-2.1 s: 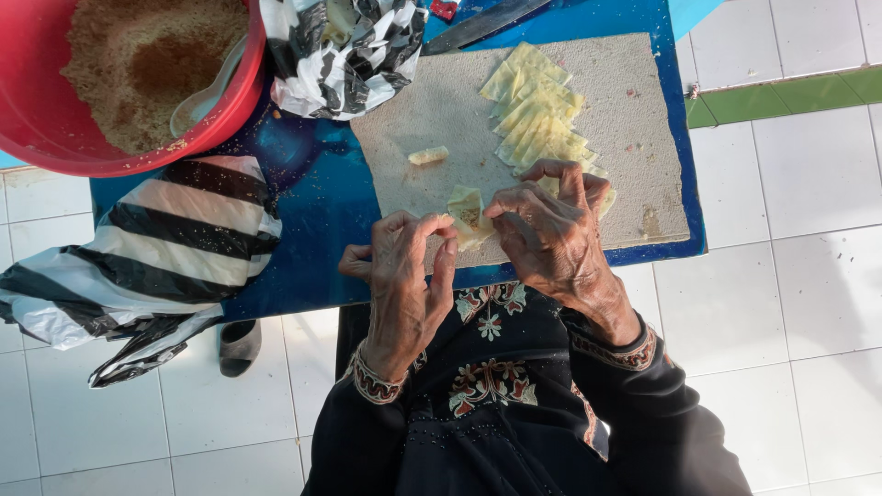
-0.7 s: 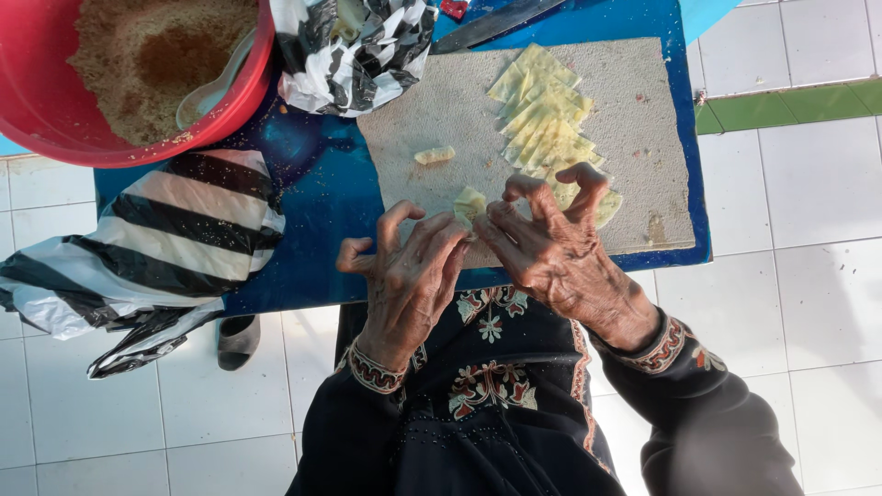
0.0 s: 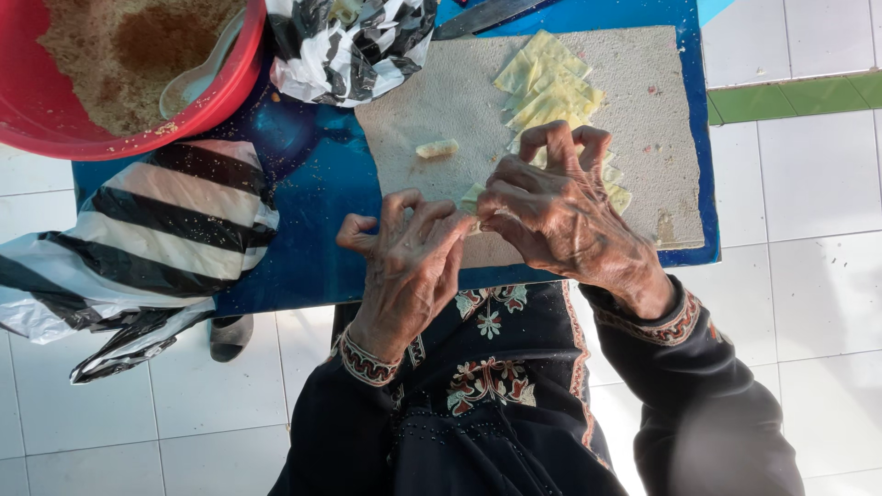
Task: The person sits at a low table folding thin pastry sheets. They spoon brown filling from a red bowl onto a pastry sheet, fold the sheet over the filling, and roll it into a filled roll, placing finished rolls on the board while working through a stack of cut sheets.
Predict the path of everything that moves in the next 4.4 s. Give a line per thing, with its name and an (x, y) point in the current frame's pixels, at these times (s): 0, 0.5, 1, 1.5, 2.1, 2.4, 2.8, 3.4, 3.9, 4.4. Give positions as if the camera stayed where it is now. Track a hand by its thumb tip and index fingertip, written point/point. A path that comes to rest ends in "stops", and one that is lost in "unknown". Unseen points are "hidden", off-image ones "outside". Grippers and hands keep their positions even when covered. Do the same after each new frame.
pastry sheet / filled roll: (471, 207) (472, 205) (475, 200) (474, 200) (473, 196) (468, 196) (468, 192) (463, 171) (468, 200) (396, 107)
left hand: (466, 236)/(474, 214) (468, 234)/(464, 209) (469, 232)/(467, 209) (461, 225)/(466, 201) (464, 223)/(463, 199) (462, 215)/(458, 188) (462, 212)/(455, 178) (463, 208)/(459, 165) (457, 217)/(458, 194) (490, 215)/(506, 186)
right hand: (479, 231)/(487, 212) (488, 240)/(481, 209) (480, 234)/(481, 205) (482, 230)/(482, 201) (475, 226)/(482, 191) (479, 215)/(481, 184) (488, 211)/(481, 176) (484, 196)/(473, 156) (487, 215)/(483, 179) (575, 240)/(598, 224)

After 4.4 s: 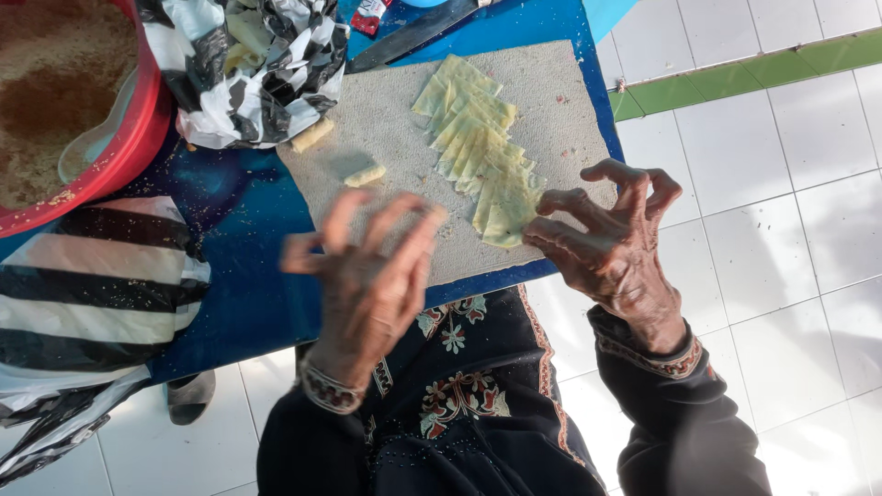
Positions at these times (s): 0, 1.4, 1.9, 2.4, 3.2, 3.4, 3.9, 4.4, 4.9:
white plastic spoon: (99, 138) (99, 138) (154, 132) (123, 91) (133, 96) (323, 162) (447, 230) (441, 233) (452, 233)
pastry sheet / filled roll: (511, 216) (418, 243) stops
left hand: (430, 234)/(440, 205) (400, 271)/(403, 262) (424, 265)/(413, 242) (431, 260)/(422, 236) (420, 257)/(416, 243) (419, 272)/(413, 258) (401, 275)/(382, 245) (401, 273)/(388, 253) (403, 268)/(389, 251)
right hand: (518, 246)/(535, 228) (421, 228)/(410, 204) (196, 83)/(223, 78) (185, 59)/(199, 69) (213, 43)/(215, 42) (393, 121)/(387, 111) (496, 227)/(486, 209) (504, 248)/(481, 230) (515, 244)/(492, 229)

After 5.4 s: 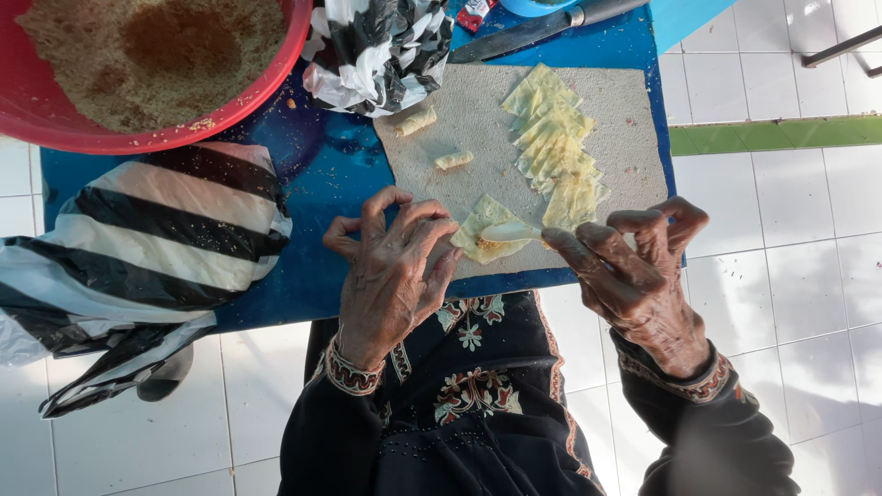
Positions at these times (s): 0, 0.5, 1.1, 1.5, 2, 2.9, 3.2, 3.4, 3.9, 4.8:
white plastic spoon: (517, 231) (533, 230) (256, 62) (211, 74) stops
left hand: (457, 257)/(448, 231) (459, 256)/(451, 229) (461, 253)/(447, 223) (452, 254)/(447, 234) (440, 243)/(439, 234) (467, 253)/(458, 242) (464, 267)/(475, 246) (460, 267)/(465, 242) (467, 255)/(460, 244) (461, 260)/(466, 244)
right hand: (570, 252)/(547, 234) (586, 246)/(571, 231) (350, 111)/(311, 62) (530, 229)/(543, 220) (507, 244)/(520, 225) (487, 250)/(497, 233) (485, 248)/(491, 231) (484, 258)/(489, 235) (491, 256)/(491, 236) (483, 277)/(490, 238)

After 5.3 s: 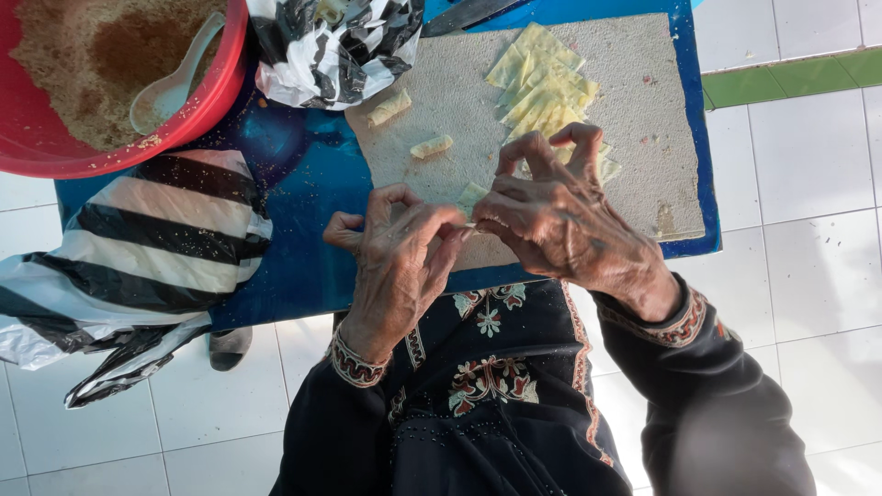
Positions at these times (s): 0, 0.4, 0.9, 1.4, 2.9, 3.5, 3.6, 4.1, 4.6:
pastry sheet / filled roll: (471, 209) (470, 207) (468, 206) (473, 200) (464, 177) (456, 169) (454, 169) (458, 189) (451, 201)
left hand: (464, 236)/(464, 224) (463, 239)/(467, 222) (468, 237)/(469, 221) (463, 228)/(465, 209) (456, 215)/(460, 170) (460, 211)/(447, 156) (458, 210)/(442, 151) (462, 210)/(447, 171) (454, 212)/(430, 188)
right hand: (470, 237)/(481, 219) (486, 235)/(475, 215) (473, 229)/(479, 208) (475, 231)/(482, 202) (472, 200)/(475, 156) (483, 196)/(478, 161) (475, 186)/(474, 156) (475, 197)/(469, 173) (462, 225)/(459, 192)

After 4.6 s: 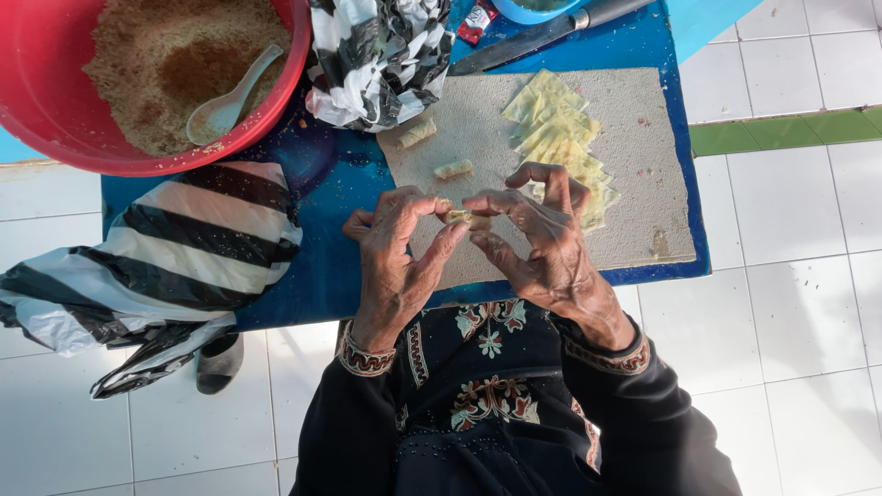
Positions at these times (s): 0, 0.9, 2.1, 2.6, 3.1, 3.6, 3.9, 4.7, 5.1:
white plastic spoon: (232, 102) (232, 102) (232, 102) (232, 102) (232, 102) (232, 102) (232, 102) (232, 102) (265, 110)
pastry sheet / filled roll: (467, 219) (464, 215) (410, 164) stops
yellow pastry sheet: hidden hidden (561, 214) (556, 213) (571, 182) (592, 130) (483, 223) (491, 231) (491, 231)
left hand: (467, 231)/(446, 208) (455, 228)/(441, 208) (523, 240)/(545, 195) (525, 243)/(540, 189) (528, 244)/(537, 190) (523, 230)/(522, 174) (462, 263)/(452, 217) (479, 259)/(475, 241) (483, 270)/(474, 241)
right hand: (474, 243)/(473, 212) (528, 242)/(533, 223) (560, 251)/(573, 224) (553, 248)/(572, 223) (589, 174)/(592, 164) (611, 137)/(618, 135) (491, 256)/(492, 235) (352, 112)/(321, 86) (311, 70)/(316, 52)

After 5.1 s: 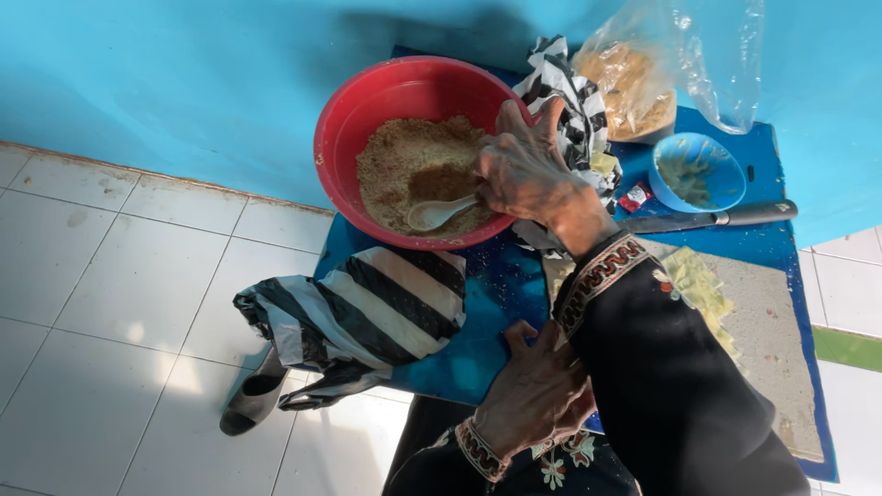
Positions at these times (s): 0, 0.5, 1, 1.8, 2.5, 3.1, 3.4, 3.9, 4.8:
white plastic spoon: (444, 211) (425, 180) (439, 191) (594, 258) (646, 362) (635, 358) (646, 368) (649, 326) (471, 209)
left hand: (585, 399)/(580, 368) (592, 400)/(591, 371) (586, 417)/(589, 388) (590, 389)/(588, 369) (580, 384)/(577, 360) (581, 386)/(578, 359) (584, 387)/(584, 361) (583, 385)/(582, 363) (576, 379)/(576, 365)
right hand: (481, 190)/(490, 180) (476, 190)/(474, 188) (456, 177)/(461, 168) (658, 254)/(630, 241) (681, 373)/(678, 357) (680, 390)/(672, 370) (686, 393)/(686, 372) (713, 340)/(697, 327) (646, 371)/(651, 357)

